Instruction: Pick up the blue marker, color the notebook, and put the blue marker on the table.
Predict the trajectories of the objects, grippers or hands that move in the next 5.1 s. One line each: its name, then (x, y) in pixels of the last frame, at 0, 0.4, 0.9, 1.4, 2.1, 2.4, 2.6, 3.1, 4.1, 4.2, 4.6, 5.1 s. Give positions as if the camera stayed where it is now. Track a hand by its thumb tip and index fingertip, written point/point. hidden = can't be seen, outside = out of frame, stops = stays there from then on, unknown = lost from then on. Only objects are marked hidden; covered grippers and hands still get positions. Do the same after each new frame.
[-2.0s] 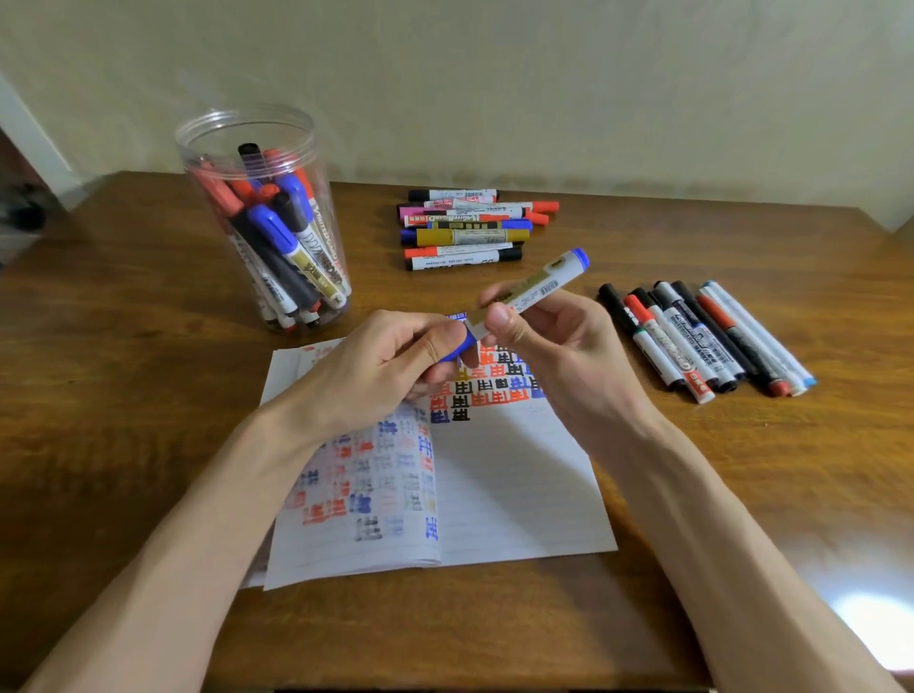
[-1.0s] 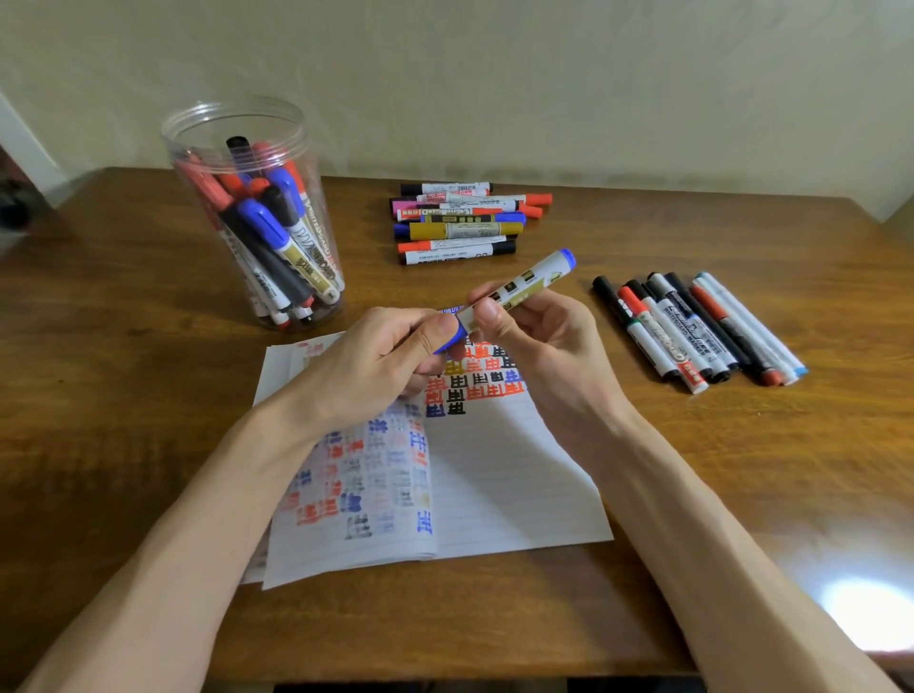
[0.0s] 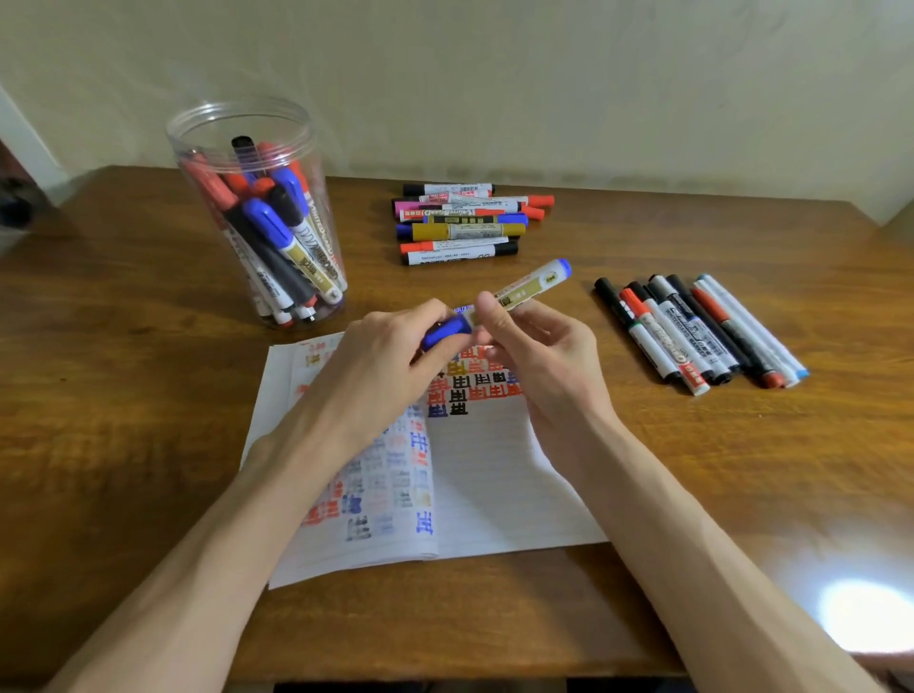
blue marker with white and gold barrel: (506, 299) (540, 283) (577, 298) (547, 352) (535, 358) (541, 356) (534, 359) (532, 358) (534, 358) stops
blue marker cap: (444, 332) (422, 340) (396, 350) (398, 342) stops
left hand: (473, 339)/(456, 336) (450, 328)/(442, 368) (429, 350)/(427, 362) (428, 340)/(420, 345) stops
right hand: (478, 297)/(472, 324) (533, 279)/(518, 298) (544, 285)/(542, 315) (514, 348)/(512, 372) (497, 362)/(500, 385) (504, 357)/(506, 378) (495, 365)/(499, 386) (496, 371)/(499, 393) (495, 365)/(500, 385) (500, 359)/(503, 384) (501, 366)/(508, 392) (506, 366)/(515, 393)

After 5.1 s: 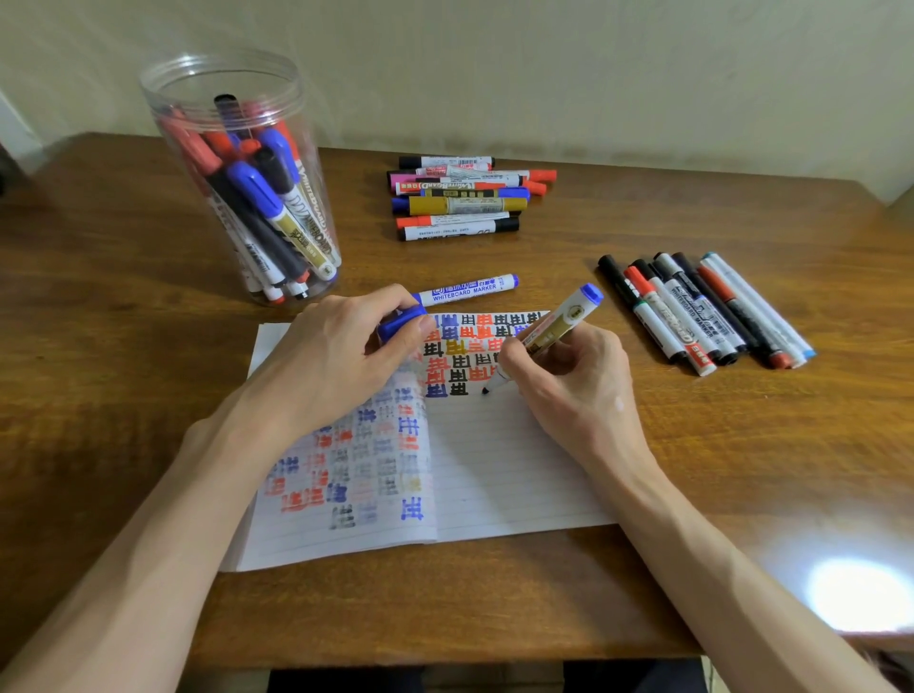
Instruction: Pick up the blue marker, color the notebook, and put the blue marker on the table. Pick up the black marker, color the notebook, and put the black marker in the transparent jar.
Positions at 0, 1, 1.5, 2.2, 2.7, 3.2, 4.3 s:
blue marker with white and gold barrel: (546, 332) (526, 320) (510, 335) (509, 338) (585, 293) (626, 278) hidden
blue marker cap: (401, 321) (440, 325) (434, 323) (438, 324) (552, 265) (609, 262) hidden
black whiteboard marker: (460, 229) (460, 229) (460, 229) (460, 229) (460, 229) (460, 229) (484, 221)
black marker cap: (507, 224) (507, 224) (507, 224) (507, 224) (507, 224) (507, 224) (524, 209)
left hand: (433, 319)/(422, 326) (452, 339)/(461, 315) (439, 331)/(451, 309) (444, 332)/(461, 309) (445, 359)/(442, 292) (430, 290)/(423, 257) (454, 224)/(445, 219)
right hand: (510, 344)/(519, 372) (499, 335)/(499, 322) (503, 340)/(489, 325) (499, 348)/(491, 339) (570, 297)/(583, 286) (599, 274)/(629, 257) (557, 263)/(564, 252)

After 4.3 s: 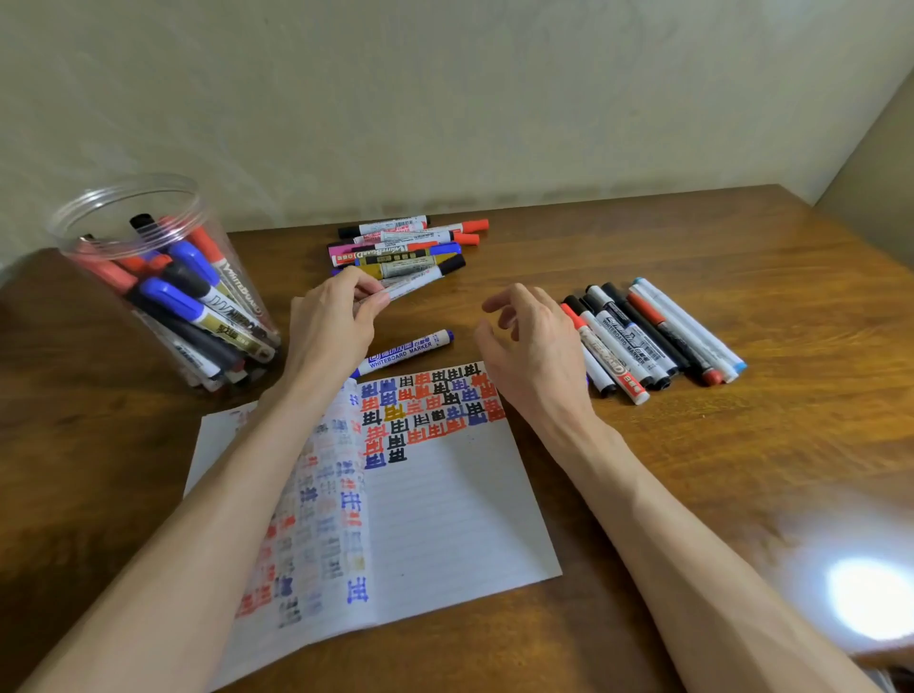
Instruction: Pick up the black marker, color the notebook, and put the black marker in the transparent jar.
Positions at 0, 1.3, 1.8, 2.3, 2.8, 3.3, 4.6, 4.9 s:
black whiteboard marker: (414, 281) (449, 334) (510, 280) (506, 355) (476, 384) (476, 385) (483, 383) (477, 388)
black marker cap: (451, 264) (373, 378) (358, 402) (333, 399) (329, 388) (332, 381) stops
left hand: (384, 290)/(376, 286) (391, 382)/(397, 378) (365, 394)/(367, 436) (363, 397)/(371, 405) (359, 378)/(369, 389) (358, 375)/(370, 378) stops
right hand: (482, 315)/(490, 303) (405, 348)/(408, 368) (464, 290)/(465, 313) (458, 351)/(464, 389) (425, 403)/(428, 423) (426, 406)/(432, 421) (435, 408)/(441, 425) (425, 406)/(431, 424)

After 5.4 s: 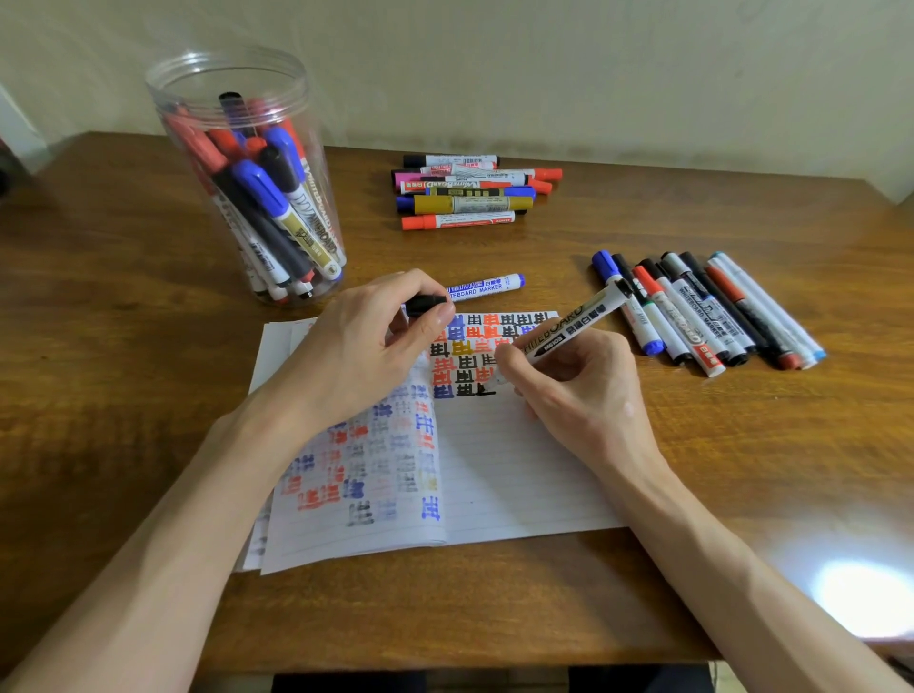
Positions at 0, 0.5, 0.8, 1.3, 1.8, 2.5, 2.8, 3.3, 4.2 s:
black whiteboard marker: (561, 333) (563, 331) (570, 327) (592, 307) (556, 262) (525, 283) (507, 297) (491, 314) outside
black marker cap: (426, 304) (425, 303) (426, 303) (456, 320) (440, 299) (439, 298) (429, 293) (421, 305) outside
left hand: (448, 306)/(448, 307) (448, 307)/(448, 306) (450, 308)/(450, 305) (463, 335)/(470, 296) (449, 315)/(449, 285) (448, 309)/(458, 284) (438, 300)/(453, 276) (421, 306)/(440, 293) outside
right hand: (503, 350)/(508, 366) (506, 348)/(510, 363) (515, 342)/(519, 364) (537, 318)/(534, 327) (516, 266)/(515, 275) (498, 275)/(483, 283) (527, 293)/(525, 300) (508, 314)/(502, 311) (425, 316)/(432, 220)

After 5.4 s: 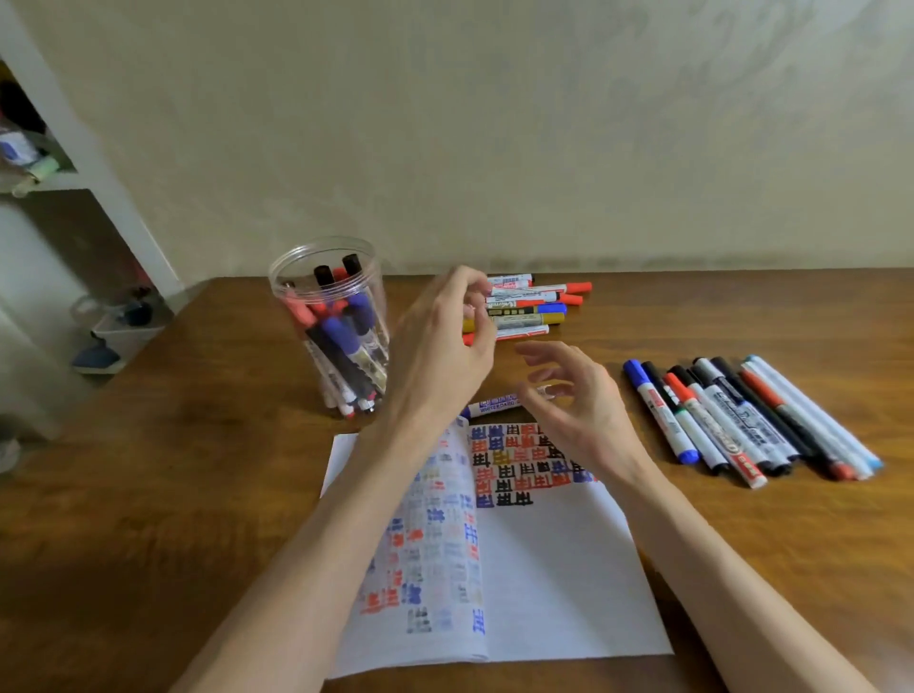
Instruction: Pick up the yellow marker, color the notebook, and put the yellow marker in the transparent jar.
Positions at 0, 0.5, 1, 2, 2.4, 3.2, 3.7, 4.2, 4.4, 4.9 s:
yellow marker: (516, 321) (512, 325) (551, 362) (545, 372) (547, 402) (558, 416) stops
yellow marker cap: hidden (480, 328) (500, 371) (499, 411) (489, 433) (494, 447) (505, 434) (510, 435) (508, 443) (503, 443)
red-capped white marker: (507, 334) (503, 338) (506, 352) (517, 402) stops
left hand: (480, 302)/(483, 284) (480, 337)/(467, 311) (502, 378)/(499, 359) (503, 412)/(509, 436) (507, 437)/(499, 456) (509, 449)/(517, 463) (521, 439)/(519, 437) (524, 445)/(513, 425) (525, 455)/(510, 442) (519, 446)/(529, 444)
right hand: (519, 381)/(518, 344) (549, 372)/(548, 341) (542, 350)/(537, 376) (527, 365)/(518, 396) (516, 392)/(521, 432) (527, 408)/(524, 447) (542, 389)/(533, 434) (544, 394)/(532, 430) stops

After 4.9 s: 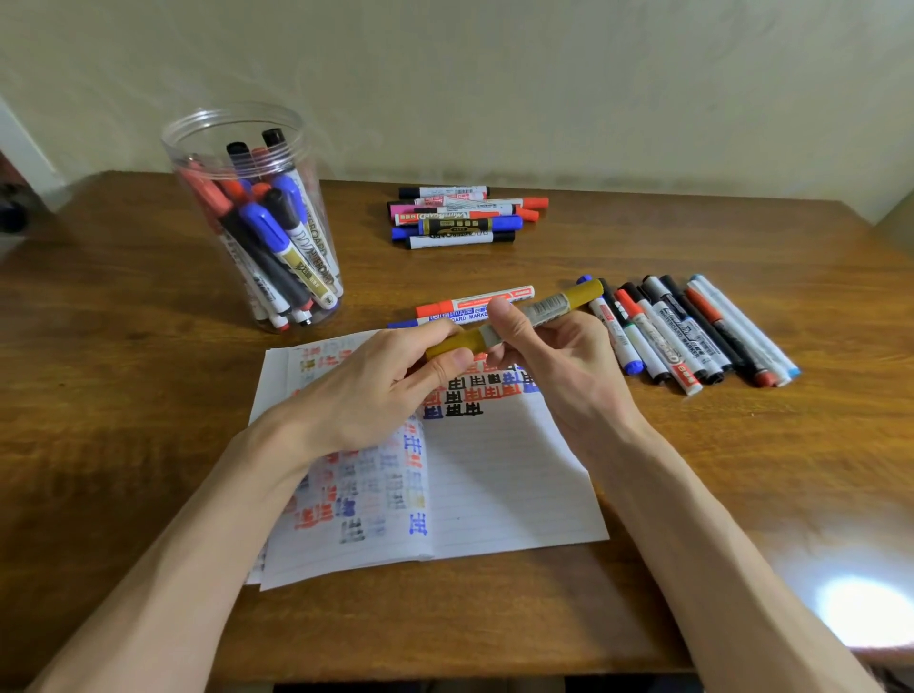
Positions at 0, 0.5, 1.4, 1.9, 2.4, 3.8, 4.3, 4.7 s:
yellow marker: (518, 319) (520, 313) (490, 346) (537, 338) (546, 321) (562, 355) stops
yellow marker cap: (456, 346) (453, 339) (449, 346) (414, 331) (408, 340) stops
left hand: (473, 351)/(482, 353) (467, 343)/(490, 345) (464, 360)/(441, 359) (431, 332)/(432, 335) (431, 351)/(428, 334) (427, 357)/(422, 343) stops
right hand: (500, 302)/(483, 338) (498, 295)/(487, 341) (476, 345)/(476, 344) (519, 337)/(511, 314) (532, 327)/(535, 315) (525, 359)/(522, 368) (521, 362)/(521, 371) (515, 366)/(514, 372)

